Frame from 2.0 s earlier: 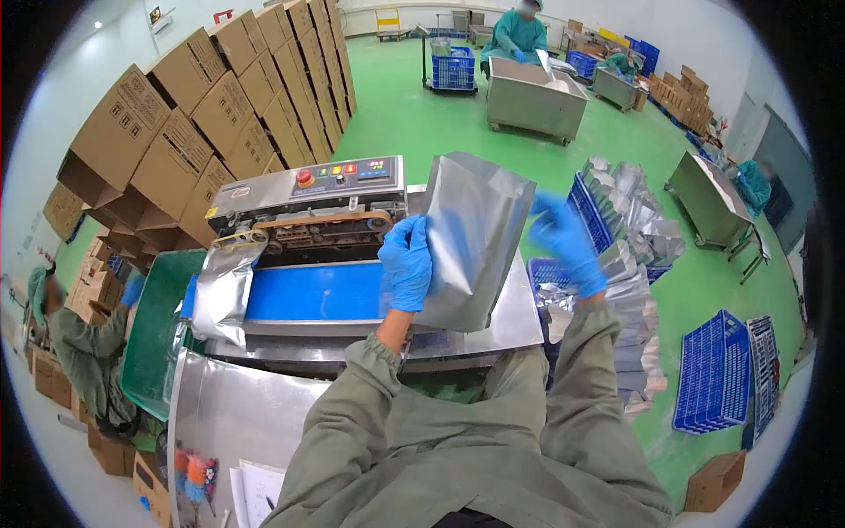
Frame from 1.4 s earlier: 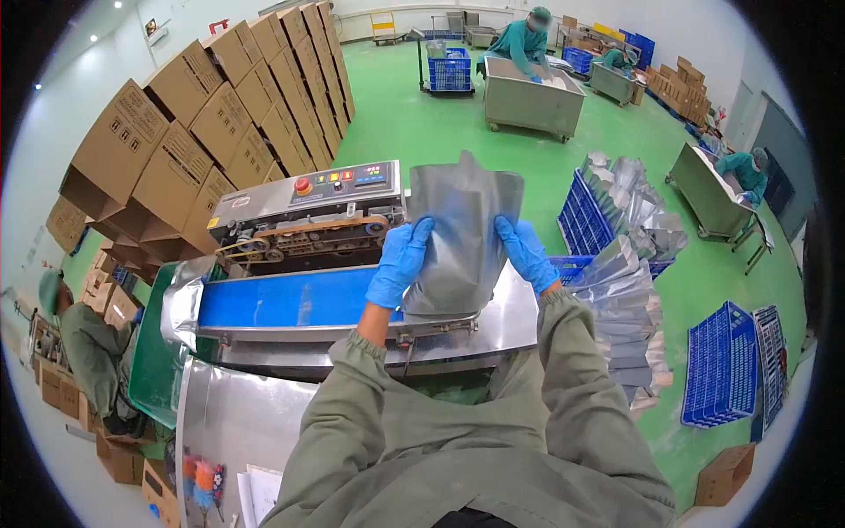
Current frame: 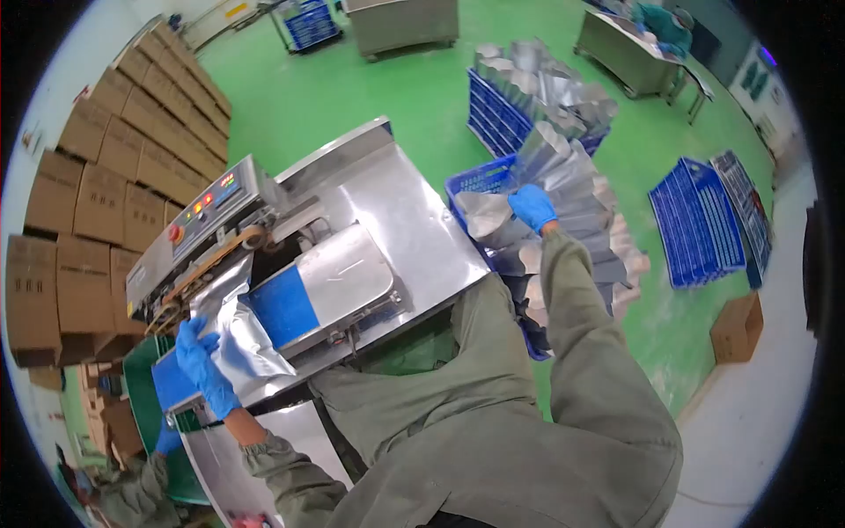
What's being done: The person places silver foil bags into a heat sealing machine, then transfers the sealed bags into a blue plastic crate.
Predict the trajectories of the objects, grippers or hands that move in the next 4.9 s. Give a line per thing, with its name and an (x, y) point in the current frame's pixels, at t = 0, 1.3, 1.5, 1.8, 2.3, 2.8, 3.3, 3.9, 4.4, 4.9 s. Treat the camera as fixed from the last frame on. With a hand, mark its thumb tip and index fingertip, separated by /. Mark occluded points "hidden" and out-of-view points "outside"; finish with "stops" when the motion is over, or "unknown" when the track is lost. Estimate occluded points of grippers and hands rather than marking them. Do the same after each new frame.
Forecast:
silver foil bag: (240, 330) (115, 440) (115, 440) (115, 440) hidden hidden hidden hidden hidden hidden
silver foil bag: (488, 216) (279, 263) (297, 259) (312, 289) (291, 308) (224, 350) (164, 401) (164, 401) (164, 401) hidden
silver foil bag: hidden hidden hidden hidden hidden (491, 228) (272, 275) (282, 260) (329, 268) (291, 308)
left hand: (180, 324)/(197, 320) (249, 245)/(275, 249) (266, 233)/(283, 237) (271, 263)/(289, 262) (259, 311)/(236, 299) (271, 285)/(269, 300) (265, 246)/(262, 228) (276, 245)/(277, 230) (289, 242)/(301, 237) (235, 283)/(249, 278)
right hand: (513, 196)/(515, 202) (372, 178)/(377, 186) (367, 179)/(365, 185) (345, 207)/(352, 222) (498, 234)/(508, 229) (504, 195)/(514, 198) (382, 137)/(395, 154) (347, 203)/(347, 201) (367, 188)/(371, 203) (325, 237)/(329, 257)

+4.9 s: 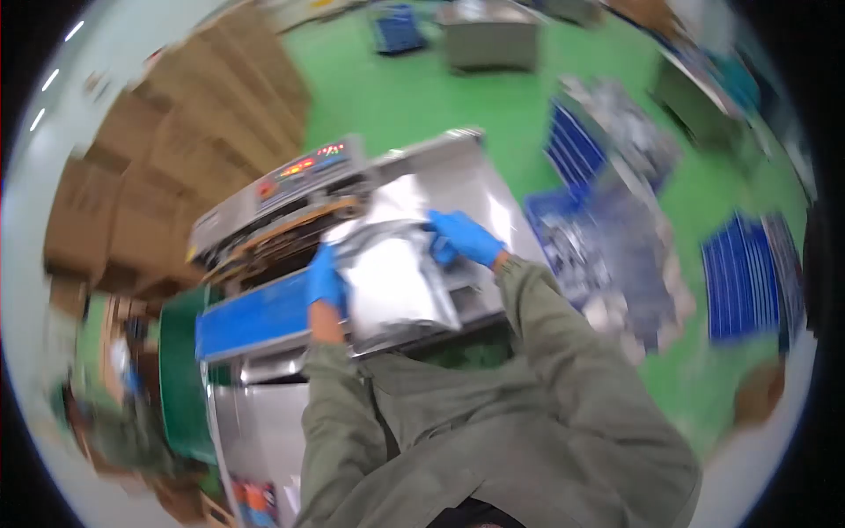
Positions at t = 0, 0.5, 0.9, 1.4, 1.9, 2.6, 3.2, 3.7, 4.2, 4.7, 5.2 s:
silver foil bag: (393, 271) (355, 292) (283, 314) (283, 314) (283, 314) hidden hidden hidden hidden hidden hidden
silver foil bag: hidden (617, 313) (596, 243) (307, 278) (373, 236) (380, 272) (371, 286) (176, 364) (176, 364) (176, 364) hidden
silver foil bag: hidden hidden hidden hidden hidden hidden (618, 341) (633, 292) (413, 220) (417, 225) (420, 221)
left hand: (327, 243)/(340, 242) (279, 263)/(281, 255) (490, 250)/(480, 217) (352, 220)/(366, 219) (366, 208)/(384, 221) (350, 230)/(364, 241) (320, 262)/(307, 254) (536, 326)/(528, 275) (371, 222)/(381, 223) (368, 211)/(382, 229) (368, 203)/(385, 207)
right hand: (432, 217)/(428, 237) (623, 298)/(627, 299) (608, 178)/(615, 193) (472, 200)/(476, 195) (477, 169)/(480, 180) (441, 202)/(444, 221) (635, 324)/(641, 326) (643, 218)/(638, 243) (512, 154)/(510, 158) (483, 192)/(482, 192) (482, 165)/(471, 166)

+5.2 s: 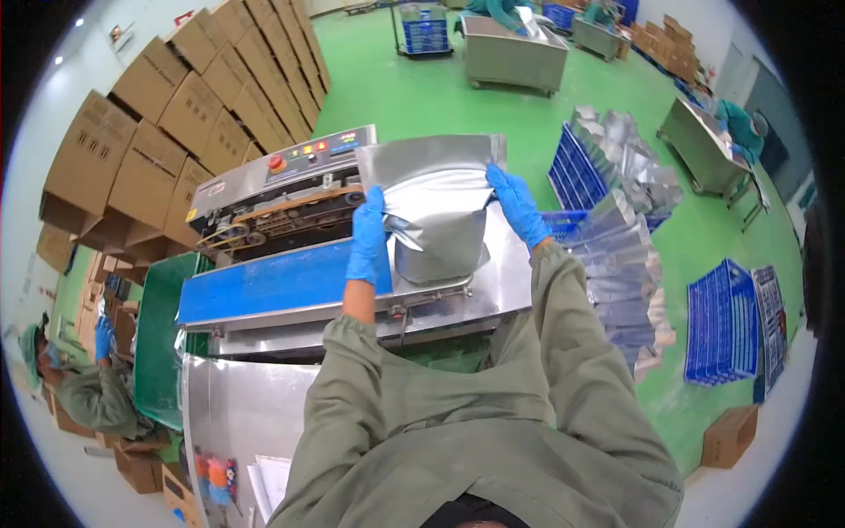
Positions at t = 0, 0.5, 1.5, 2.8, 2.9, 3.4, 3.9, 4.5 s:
silver foil bag: (436, 209) (404, 249) (166, 334) (166, 334) (166, 334) hidden hidden hidden
silver foil bag: hidden hidden hidden (543, 267) (472, 233) (417, 201) (426, 228) (368, 266)
left hand: (377, 191)/(393, 198) (364, 217)/(373, 224) (538, 326)/(540, 321) (444, 225)/(463, 207) (402, 207)/(406, 201) (368, 198)/(374, 189) (386, 201)/(403, 204) (309, 231)/(331, 233)
right hand: (492, 172)/(481, 172) (457, 190)/(455, 211) (557, 231)/(553, 241) (631, 174)/(625, 197) (578, 158)/(574, 158) (476, 193)/(477, 195) (483, 187)/(475, 193) (516, 203)/(515, 207)

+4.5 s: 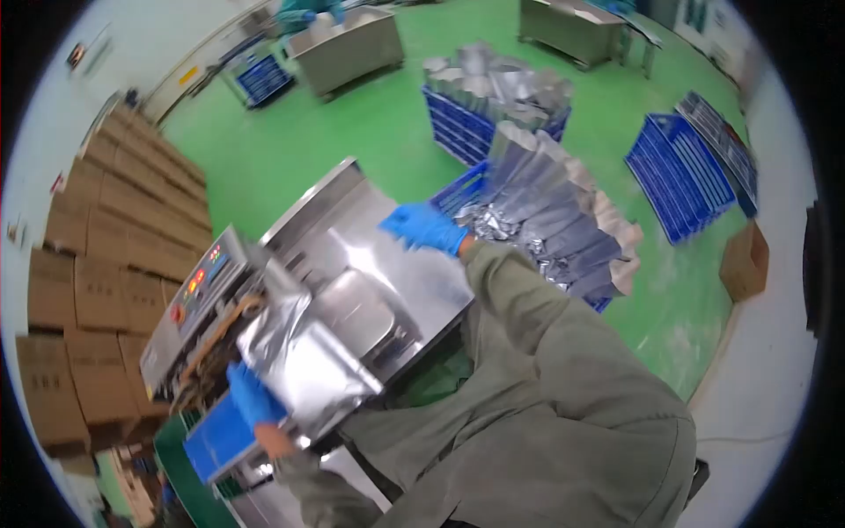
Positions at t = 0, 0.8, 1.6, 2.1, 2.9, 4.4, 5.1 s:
silver foil bag: (301, 359) (234, 395) (178, 489) (178, 489) hidden hidden hidden
silver foil bag: hidden (454, 115) (251, 364) (273, 357) (296, 367) (185, 492) (185, 492)
silver foil bag: hidden hidden hidden hidden hidden (250, 375) (316, 355)
left hand: (233, 364)/(253, 351) (217, 381)/(213, 372) (262, 348)/(252, 341) (250, 328)/(268, 315) (226, 382)/(237, 374) (260, 335)/(247, 330) (274, 320)/(289, 323)
right hand: (390, 225)/(395, 225) (461, 110)/(472, 112) (360, 266)/(343, 248) (329, 244)/(337, 252) (388, 236)/(397, 242) (321, 264)/(297, 238) (341, 255)/(352, 262)

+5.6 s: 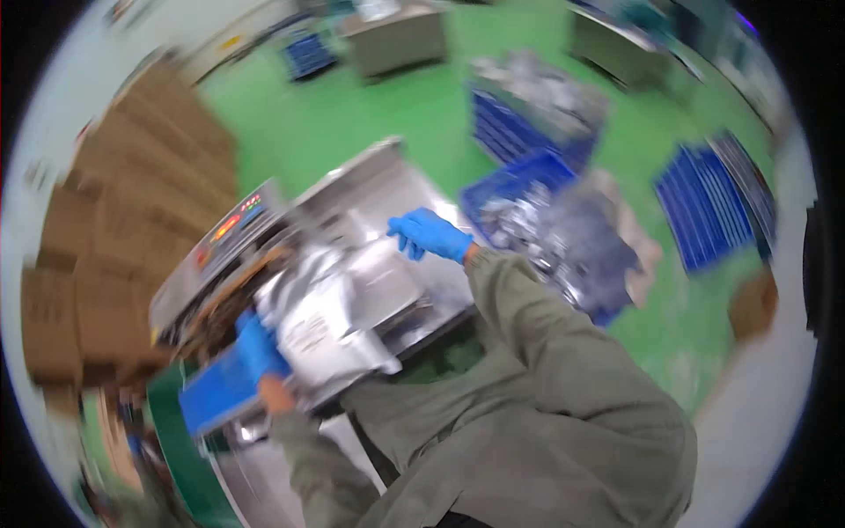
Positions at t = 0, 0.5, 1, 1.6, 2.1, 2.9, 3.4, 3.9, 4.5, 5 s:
silver foil bag: (321, 323) (266, 359) (172, 418) (172, 418) (172, 418) (172, 418) hidden hidden hidden hidden
silver foil bag: hidden (576, 189) (391, 197) (279, 296) (325, 310) (265, 335) (215, 395) (186, 418) (199, 419) (269, 318)
left hand: (248, 319)/(265, 317) (200, 370)/(211, 363) (312, 201)/(305, 183) (287, 253)/(300, 247) (298, 275)/(315, 280) (284, 345)/(239, 338) (222, 420)/(225, 409) (194, 442)/(197, 432) (225, 462)/(224, 443) (326, 330)/(322, 337)
right hand: (402, 219)/(402, 233) (575, 177)/(581, 182) (453, 82)/(474, 88) (383, 197)/(388, 204) (373, 221)/(379, 240) (563, 211)/(557, 216) (536, 222)/(532, 227) (512, 231)/(511, 239) (367, 299)/(364, 290) (351, 236)/(349, 226)

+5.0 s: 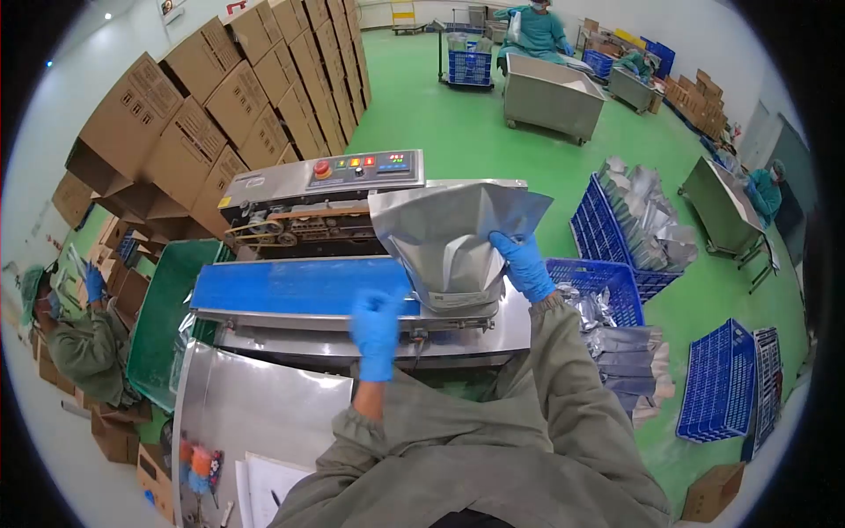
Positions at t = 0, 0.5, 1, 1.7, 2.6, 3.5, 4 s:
silver foil bag: (456, 244) (452, 243) (466, 263) (417, 279) (371, 278) (371, 278) hidden
silver foil bag: hidden hidden hidden hidden (673, 279) (490, 233) (465, 277)
left hand: (415, 295)/(403, 300) (400, 208)/(407, 207) (423, 217)/(430, 227) (361, 241)/(367, 246) (454, 227)/(448, 215) (425, 215)/(424, 217) (423, 243)/(432, 249)
right hand: (490, 235)/(488, 227) (516, 204)/(508, 203) (528, 211)/(519, 224) (447, 238)/(445, 248) (646, 261)/(650, 266) (526, 228)/(522, 228) (518, 247)/(512, 240)

